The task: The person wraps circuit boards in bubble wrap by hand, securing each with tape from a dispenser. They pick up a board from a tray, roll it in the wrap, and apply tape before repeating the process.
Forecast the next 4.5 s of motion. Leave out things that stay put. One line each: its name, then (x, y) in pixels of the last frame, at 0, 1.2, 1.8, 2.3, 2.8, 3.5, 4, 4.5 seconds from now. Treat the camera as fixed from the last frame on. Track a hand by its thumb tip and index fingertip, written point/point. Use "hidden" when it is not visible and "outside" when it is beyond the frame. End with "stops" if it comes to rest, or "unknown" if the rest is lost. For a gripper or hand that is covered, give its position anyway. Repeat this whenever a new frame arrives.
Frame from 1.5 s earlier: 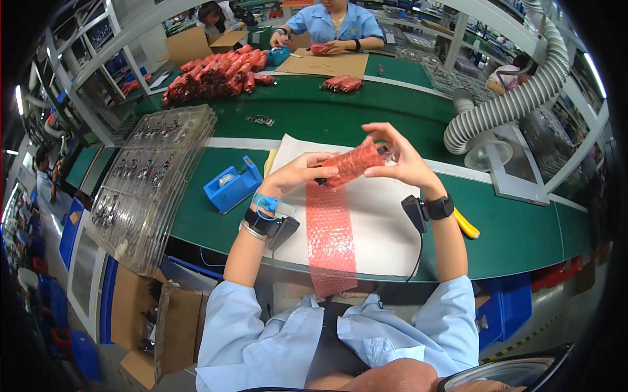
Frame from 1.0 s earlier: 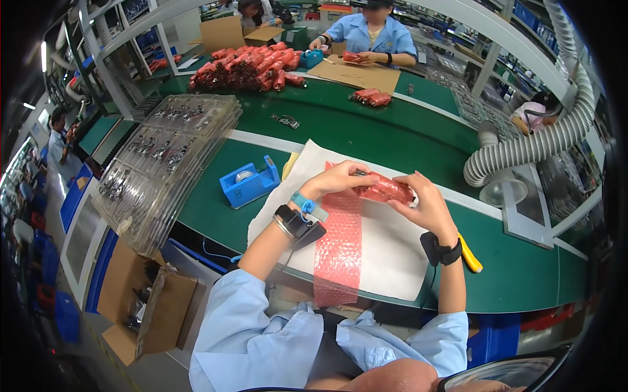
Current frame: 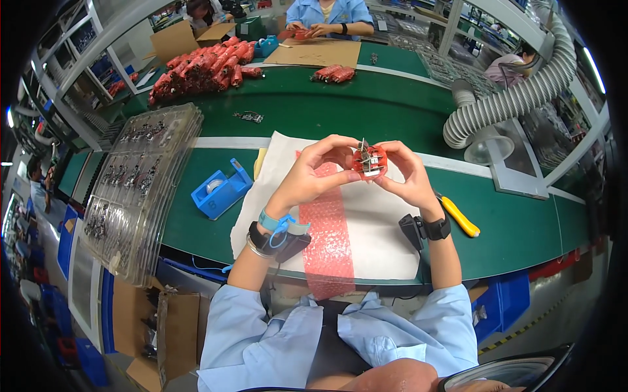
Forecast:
red bubble-wrapped bundle of boards: (369, 162) (357, 176) (353, 175) (389, 126) (392, 126) (383, 138) (469, 180) (474, 182)
left hand: (356, 180)/(359, 145) (337, 156)/(327, 134) (336, 153)/(331, 128) (325, 139)/(327, 130) (345, 149)/(346, 143) (347, 152)/(350, 148) (385, 203)/(393, 197) (457, 287)/(446, 289)
right hand: (374, 181)/(374, 151) (376, 173)/(343, 169) (371, 167)/(335, 174) (400, 130)/(373, 123) (402, 133)/(373, 122) (400, 141)/(375, 135) (474, 182)/(474, 177) (484, 198)/(489, 184)

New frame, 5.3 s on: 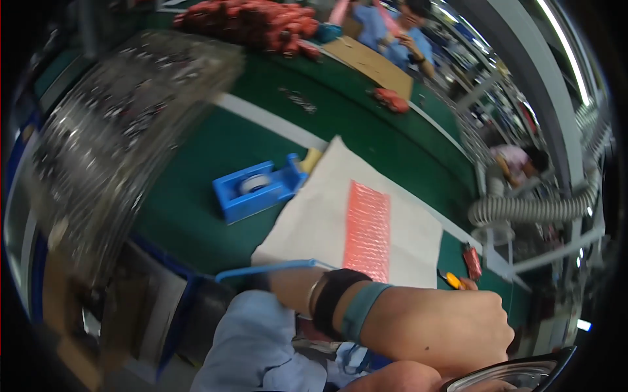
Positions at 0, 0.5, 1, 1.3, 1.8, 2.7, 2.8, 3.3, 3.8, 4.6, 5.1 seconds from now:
dark circuit board with wires: hidden hidden hidden hidden (129, 104) (334, 176) stops
dark circuit board with wires: (298, 101) (298, 101) (298, 101) (298, 101) (298, 101) (298, 101) (292, 102) (270, 106) (275, 77) (340, 173) (340, 173)
left hand: (461, 364)/(460, 352) (416, 280)/(416, 255) (127, 197)/(131, 177) (132, 125)/(128, 113) (142, 116)/(132, 108) (331, 126)/(310, 115) (311, 107)/(291, 98) (265, 95)/(253, 97) (277, 84)/(262, 86) (281, 125)/(258, 103) (106, 107)/(100, 101)
right hand: (459, 287)/(461, 280) (456, 280)/(463, 267) (365, 294)/(359, 263) (358, 260)/(357, 228) (362, 264)/(362, 231) (361, 265)/(367, 234) (361, 265)/(366, 234) (356, 268)/(363, 236) (356, 269)/(363, 237) (362, 265)/(366, 234) (368, 263)/(372, 233)

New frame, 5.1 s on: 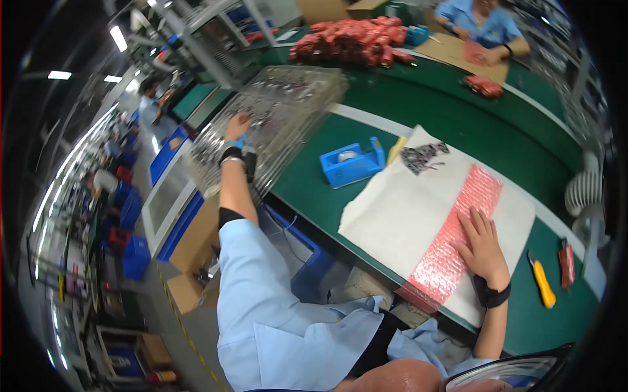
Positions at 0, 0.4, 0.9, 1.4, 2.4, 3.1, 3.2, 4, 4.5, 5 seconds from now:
dark circuit board with connector: hidden hidden hidden hidden hidden (359, 147) (444, 222) (489, 171) (480, 190) (476, 192)
left hand: (251, 121)/(246, 118) (250, 128)/(240, 130) (297, 90)/(297, 88) (407, 165)/(402, 152) (267, 113)/(258, 116) (354, 149)/(354, 137) (423, 215)/(430, 201) (478, 174)/(482, 172) (471, 185)/(481, 178) (465, 188)/(474, 178)

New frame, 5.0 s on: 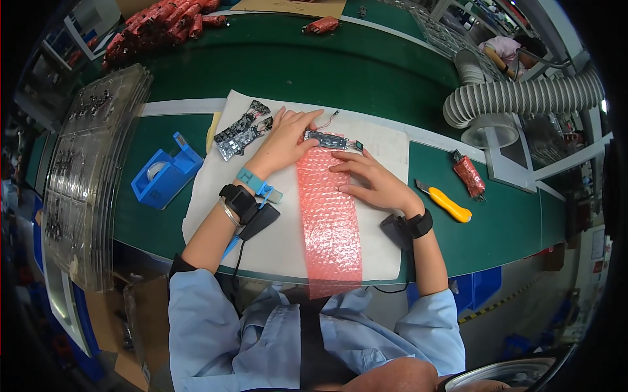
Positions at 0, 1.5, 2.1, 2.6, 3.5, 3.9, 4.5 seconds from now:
pink bubble wrap strip: (328, 218) (328, 218) (328, 218) (329, 223) (330, 230) (330, 232) (314, 226)
dark circuit board with connector: (331, 141) (333, 154) (332, 156) (331, 156) (330, 161) (327, 161) (326, 156)
left hand: (315, 142)/(324, 126) (321, 146)/(321, 146) (323, 152)/(322, 145) (324, 153)/(315, 133) (325, 154)/(320, 149) (324, 157)/(317, 151) (321, 161)/(319, 151)
right hand: (343, 190)/(332, 172) (348, 182)/(343, 165) (352, 181)/(348, 164) (342, 147)/(340, 128) (338, 160)/(338, 152) stops

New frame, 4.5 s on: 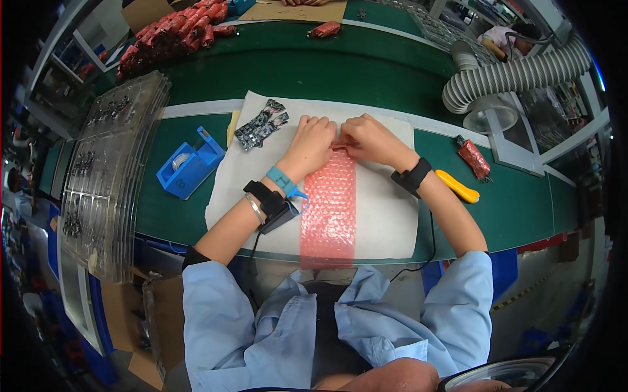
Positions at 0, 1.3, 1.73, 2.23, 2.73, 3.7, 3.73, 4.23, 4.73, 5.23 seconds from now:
pink bubble wrap strip: (330, 204) (338, 204) (340, 201) (339, 203) (338, 203) (341, 210) (341, 210) (316, 202) (322, 202) (326, 201)
dark circuit board with connector: (339, 146) (341, 137) (338, 132) (338, 135) (339, 149) (340, 150) (341, 150) (340, 145) (328, 139) (338, 142)
left hand: (334, 151)/(331, 142) (328, 131)/(323, 122) (320, 124)/(323, 125) (323, 125)/(325, 124) (319, 124)/(322, 122) (335, 151)/(335, 143) (334, 153)/(335, 146) (329, 148)/(328, 142) (325, 148)/(321, 138) (327, 150)/(328, 134)
right hand: (348, 150)/(349, 142) (359, 141)/(355, 129) (357, 132)/(359, 129) (355, 134)/(356, 131) (357, 144)/(357, 145) (354, 150)/(348, 143) (354, 151)/(349, 144) (346, 145)/(349, 139) (346, 143)/(348, 137) (358, 144)/(356, 137)

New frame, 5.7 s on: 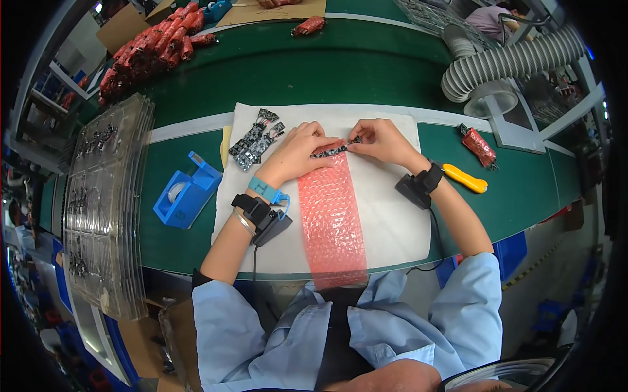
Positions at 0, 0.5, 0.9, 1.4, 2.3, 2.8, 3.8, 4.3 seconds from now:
pink bubble wrap strip: (332, 214) (331, 215) (331, 214) (330, 215) (320, 215) (347, 208) stops
dark circuit board with connector: (332, 151) (332, 149) (332, 148) (326, 148) (323, 156) (328, 139) (335, 142) (337, 144)
left hand: (330, 162)/(335, 142) (326, 160)/(333, 144) (326, 158)/(331, 146) (323, 155)/(320, 143) (315, 159)/(309, 150) (317, 146)/(312, 139) (321, 153)/(328, 138) (328, 155)/(331, 144)
right hand: (352, 148)/(353, 142) (352, 149)/(354, 142) (350, 150)/(351, 143) (337, 150)/(336, 141) (338, 152)/(341, 148) (355, 198)/(342, 179) (355, 185)/(345, 174) (352, 186)/(343, 174)

